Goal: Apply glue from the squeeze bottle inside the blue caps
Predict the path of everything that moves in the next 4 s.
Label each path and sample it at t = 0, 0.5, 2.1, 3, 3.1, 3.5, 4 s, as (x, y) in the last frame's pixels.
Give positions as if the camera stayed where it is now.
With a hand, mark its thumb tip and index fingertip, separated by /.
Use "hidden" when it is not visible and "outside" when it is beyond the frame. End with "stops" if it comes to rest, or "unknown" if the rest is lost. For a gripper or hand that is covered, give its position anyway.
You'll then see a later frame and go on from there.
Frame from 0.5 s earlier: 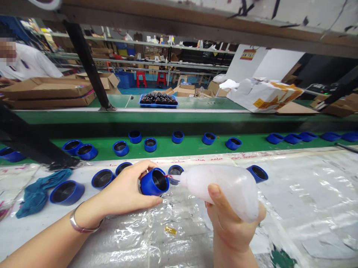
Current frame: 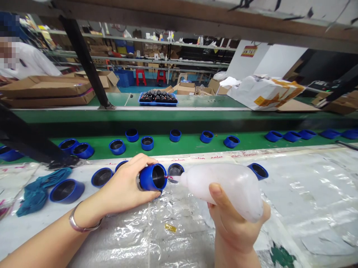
translucent white squeeze bottle: (222, 188) (223, 188) (228, 186) (226, 191) (225, 192) (238, 176) (231, 170)
blue cap with black interior: (153, 178) (155, 173) (165, 184) (164, 184) (164, 182) (150, 155) (145, 144)
left hand: (159, 189)/(159, 169) (160, 181)/(161, 163) (172, 210)/(167, 176) (174, 210)/(168, 177) (172, 205)/(166, 174) (152, 165)/(151, 149) (125, 127)/(122, 123)
right hand: (199, 185)/(218, 206) (204, 187)/(216, 206) (220, 181)/(227, 182) unknown

